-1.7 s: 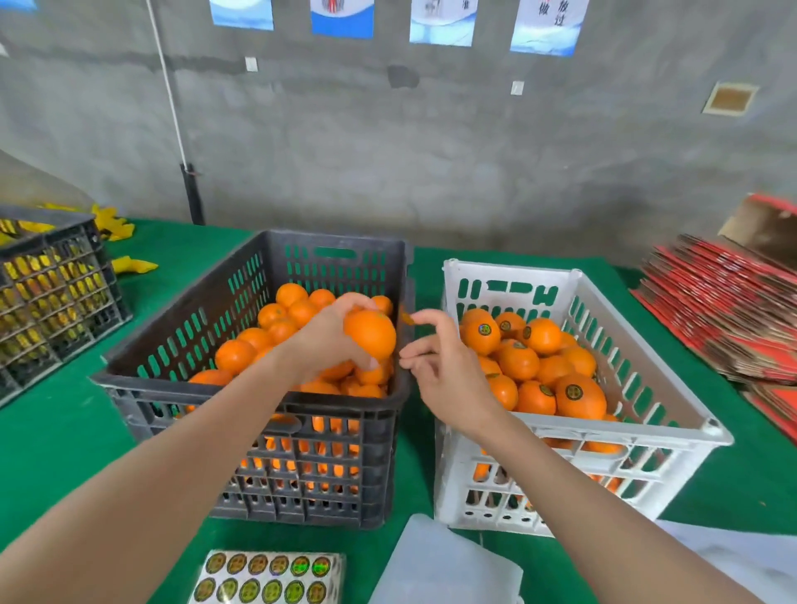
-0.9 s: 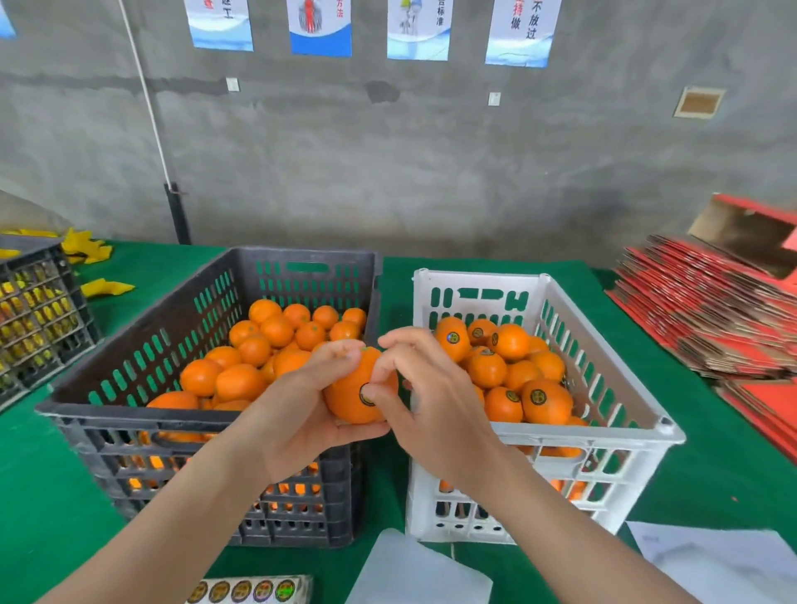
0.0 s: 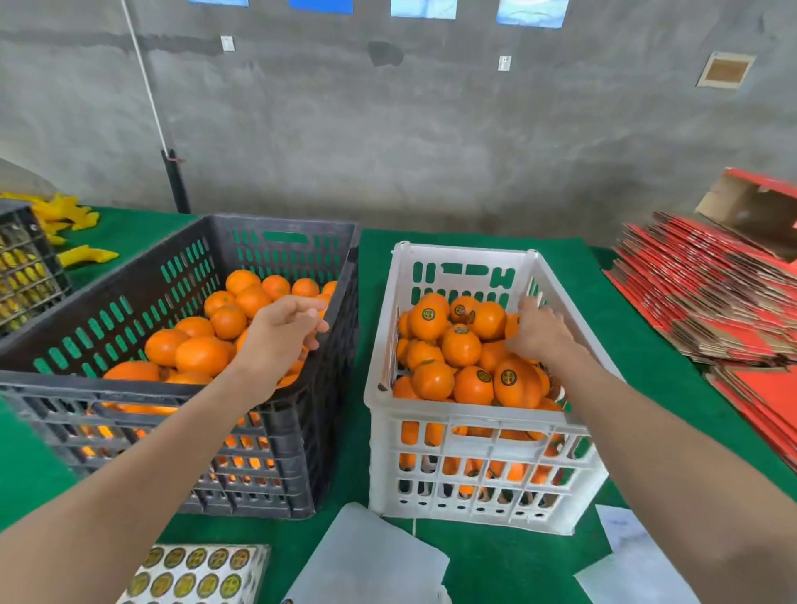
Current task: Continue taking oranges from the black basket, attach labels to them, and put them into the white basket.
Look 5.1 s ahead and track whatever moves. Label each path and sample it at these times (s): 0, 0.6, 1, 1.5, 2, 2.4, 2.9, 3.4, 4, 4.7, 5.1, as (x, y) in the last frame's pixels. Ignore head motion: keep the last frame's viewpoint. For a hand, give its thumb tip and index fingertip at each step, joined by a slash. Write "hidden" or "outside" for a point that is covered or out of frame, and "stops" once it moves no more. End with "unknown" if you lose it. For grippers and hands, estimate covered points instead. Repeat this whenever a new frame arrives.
large oval orange: (518, 328) (544, 353) stops
orange: (257, 345) (257, 345) (257, 345) (257, 345) (257, 345) (257, 345) (257, 345) (257, 345) (266, 342) (276, 310) (320, 317)
partly used sticker sheet: (367, 564) (358, 595) (320, 581) (279, 576) (271, 565) (285, 552) (310, 588) (338, 534) stops
round gold sticker: (494, 343) (561, 362) stops
round gold sticker: hidden hidden hidden hidden (324, 559) (339, 548) (325, 522) (293, 307) (270, 297) (277, 315) (326, 315)
left hand: (309, 308)/(324, 305) (325, 344)/(333, 337) (362, 574)/(376, 478) (311, 521)/(341, 493) (308, 504)/(334, 503) (321, 498)/(343, 498) (340, 553)/(345, 548) (243, 372)/(230, 394) (264, 360)/(266, 329) (270, 280)/(301, 289) (318, 287)/(343, 291)
right hand: (506, 344)/(529, 299) (384, 553)/(409, 514) (353, 527)/(351, 502) (337, 548)/(330, 535) (328, 545)/(327, 538) (340, 540)/(338, 543) (329, 506)/(330, 524) (303, 335)/(292, 309) (285, 334)/(263, 301) (279, 308)/(276, 313) (324, 302)/(331, 286)

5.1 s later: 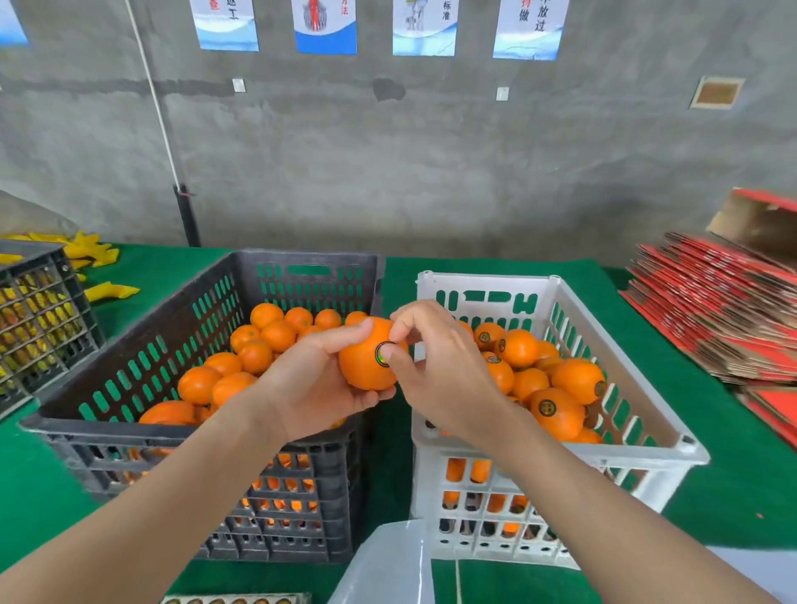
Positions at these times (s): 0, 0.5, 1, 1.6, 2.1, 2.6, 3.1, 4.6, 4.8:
orange: (371, 355) (482, 307) (481, 328) stops
partly used sticker sheet: (389, 568) (389, 568) (389, 568) outside outside outside outside outside outside
round gold sticker: (384, 355) (492, 305) hidden hidden hidden hidden hidden hidden hidden
round gold sticker: hidden hidden hidden outside outside outside outside (336, 319) (330, 342)
left hand: (373, 327)/(391, 328) (437, 345)/(453, 349) (437, 371)/(456, 363) (431, 417)/(444, 399) (400, 585)/(396, 574) (388, 597)/(400, 590) (392, 602)/(402, 595) (310, 285)/(315, 306) (281, 291)/(307, 300)
right hand: (380, 342)/(389, 327) (461, 326)/(473, 280) (482, 348)/(482, 304) (413, 593)/(422, 577) (420, 598)/(424, 562) outside outside (333, 343)/(330, 318) (330, 340)/(324, 337)

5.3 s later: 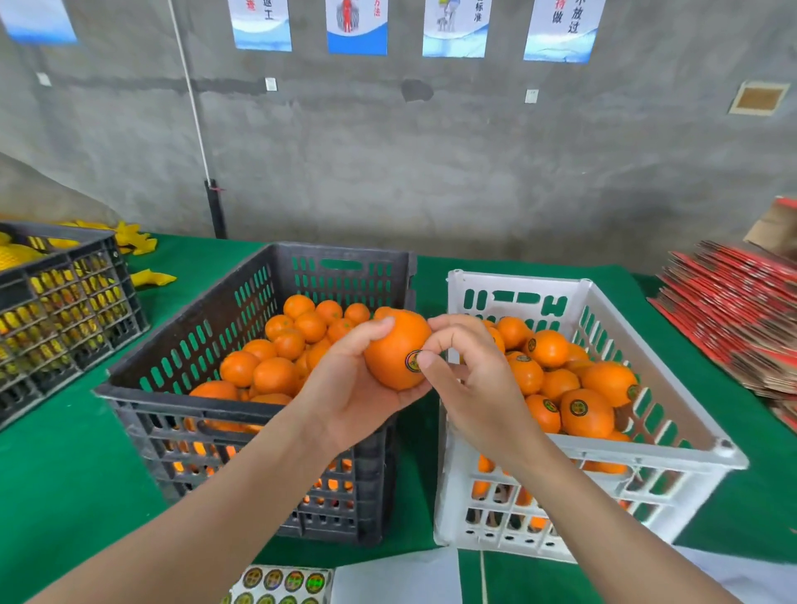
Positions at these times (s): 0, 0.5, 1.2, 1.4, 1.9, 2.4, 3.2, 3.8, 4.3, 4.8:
orange: (398, 350) (434, 382) (526, 332) (575, 322) (579, 332) (582, 342) stops
partly used sticker sheet: (398, 580) (398, 580) (398, 580) (398, 580) (398, 580) outside (398, 564) (394, 591) outside (428, 586)
round gold sticker: (413, 361) (449, 385) (541, 329) hidden hidden hidden hidden hidden hidden hidden
round gold sticker: hidden hidden hidden hidden outside outside (423, 598) outside (430, 579) hidden
left hand: (399, 321)/(422, 318) (438, 356)/(450, 341) (490, 348)/(496, 344) (490, 384)/(500, 370) (488, 371)/(494, 364) (403, 583)/(386, 530) (414, 565)/(417, 562) (409, 587)/(418, 585) outside (306, 378)/(314, 375)
right hand: (414, 352)/(415, 363) (443, 381)/(456, 356) (509, 356)/(524, 299) (573, 334)/(581, 304) (553, 314)/(547, 300) (429, 594)/(435, 580) (426, 602)/(422, 591) outside (428, 558)/(428, 569) (350, 356)/(336, 326)

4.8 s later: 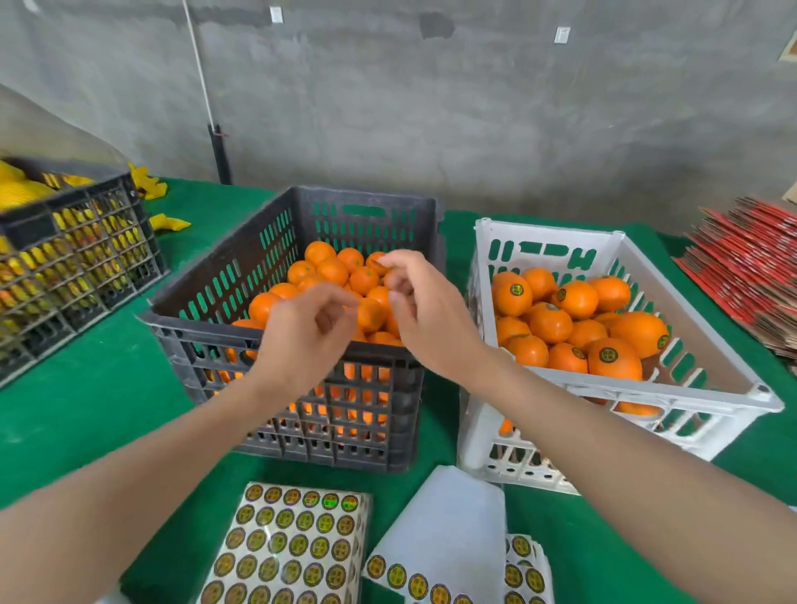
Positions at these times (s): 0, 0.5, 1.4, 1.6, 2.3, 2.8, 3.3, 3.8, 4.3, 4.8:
orange: (305, 317) (304, 317) (438, 286) (463, 295) (536, 306) (577, 260) hidden hidden hidden hidden
partly used sticker sheet: (445, 543) (445, 543) (445, 543) (445, 543) (445, 543) (445, 543) (445, 543) (431, 546) (453, 494) (415, 469)
round gold sticker: hidden hidden (474, 285) (504, 294) (600, 296) (593, 251) hidden hidden hidden hidden
round gold sticker: hidden hidden hidden hidden hidden hidden hidden hidden (520, 498) (490, 469)
left hand: (349, 310)/(357, 308) (323, 325)/(309, 308) (461, 299)/(456, 251) (490, 304)/(477, 260) (567, 300)/(543, 292) (529, 316)/(535, 300) (526, 306)/(533, 298) (451, 427)/(466, 408) (468, 477)/(468, 457) (438, 427)/(449, 429)
right hand: (394, 289)/(380, 259) (377, 296)/(361, 262) (459, 289)/(460, 296) (483, 293)/(484, 302) (514, 343)/(530, 266) (561, 268)/(589, 245) (564, 234)/(576, 213) (459, 513)/(476, 473) (472, 434)/(478, 395) (484, 462)/(477, 448)

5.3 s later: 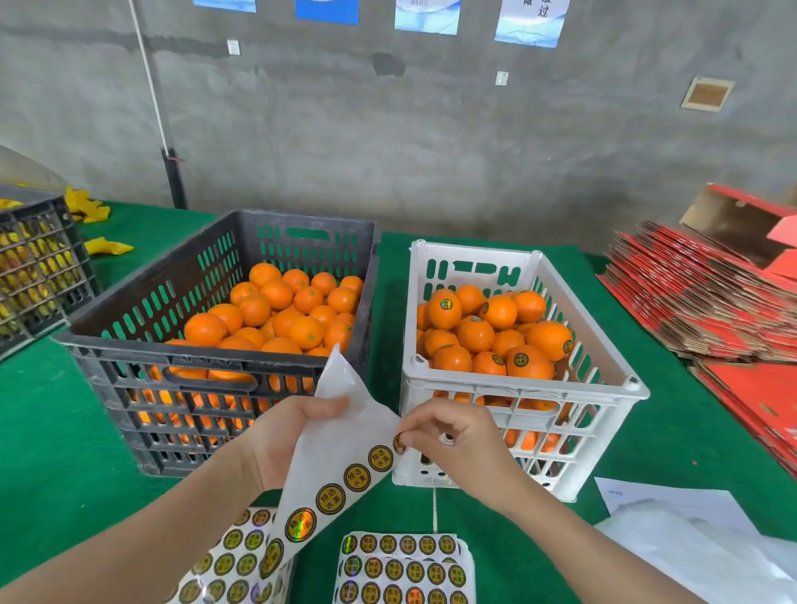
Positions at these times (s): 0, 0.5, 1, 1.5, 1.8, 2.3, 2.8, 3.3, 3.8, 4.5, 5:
orange: hidden hidden hidden (251, 319) (276, 293) (346, 306) (375, 319) (400, 326) (480, 262) (431, 286) (431, 286)
partly used sticker sheet: (330, 453) (354, 546) (359, 510) (359, 510) (359, 510) (359, 510) (359, 510) (359, 510) (359, 510) (359, 510) (351, 538)
round gold sticker: (400, 443) (363, 399) (346, 356) (331, 318) (323, 297) (374, 312) (387, 326) (403, 339) (488, 258) hidden hidden
left hand: (350, 409)/(365, 421) (392, 523)/(372, 483) (265, 317)/(268, 326) (258, 318)/(278, 303) (279, 280)/(289, 263) (350, 306)/(365, 296) (375, 300)/(386, 305) (408, 307)/(413, 322) (454, 336)/(461, 333) (452, 326)/(456, 324) (409, 380)/(421, 369)
right hand: (398, 434)/(393, 433) (367, 394)/(363, 390) (300, 317)/(286, 291) (315, 311)/(309, 282) (327, 294)/(323, 291) (378, 306)/(371, 313) (387, 317)/(390, 321) (405, 325)/(428, 264) (461, 270)/(490, 240) (451, 249)/(450, 241) (382, 522)/(388, 510)

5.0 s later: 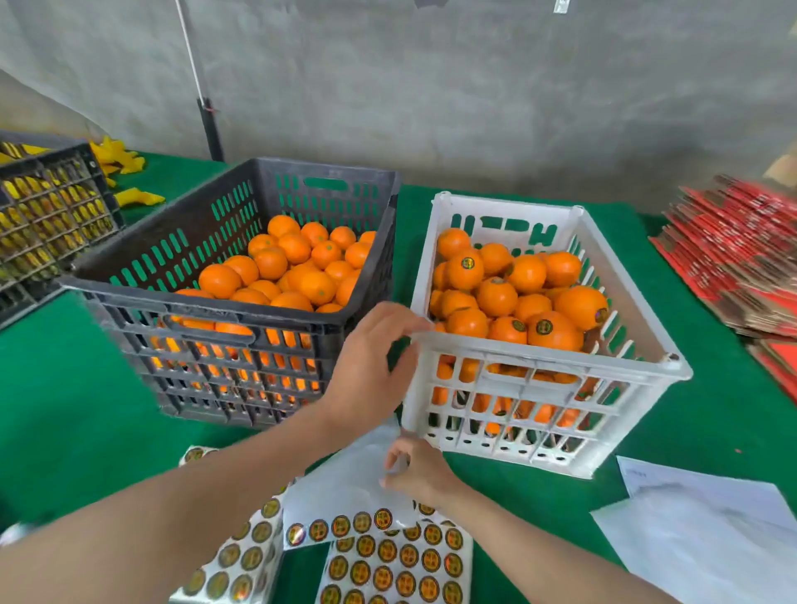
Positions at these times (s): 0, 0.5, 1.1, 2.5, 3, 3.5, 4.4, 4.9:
orange: hidden hidden hidden hidden hidden (279, 257) (328, 231) (373, 260)
partly used sticker sheet: (351, 492) (350, 483) (346, 469) (349, 477) stops
round gold sticker: hidden (396, 482) (390, 476) (354, 318) (336, 263) (322, 219) (370, 243) (386, 267)
left hand: (409, 342)/(423, 331) (379, 475)/(382, 463) (378, 451)/(390, 455) (373, 420)/(366, 408) unknown
right hand: (381, 481)/(387, 470) (385, 446)/(381, 439) (389, 467)/(392, 458) (367, 328)/(355, 318) (323, 275)/(298, 229) (332, 252)/(320, 217) (373, 238)/(367, 237) (386, 258)/(389, 263)

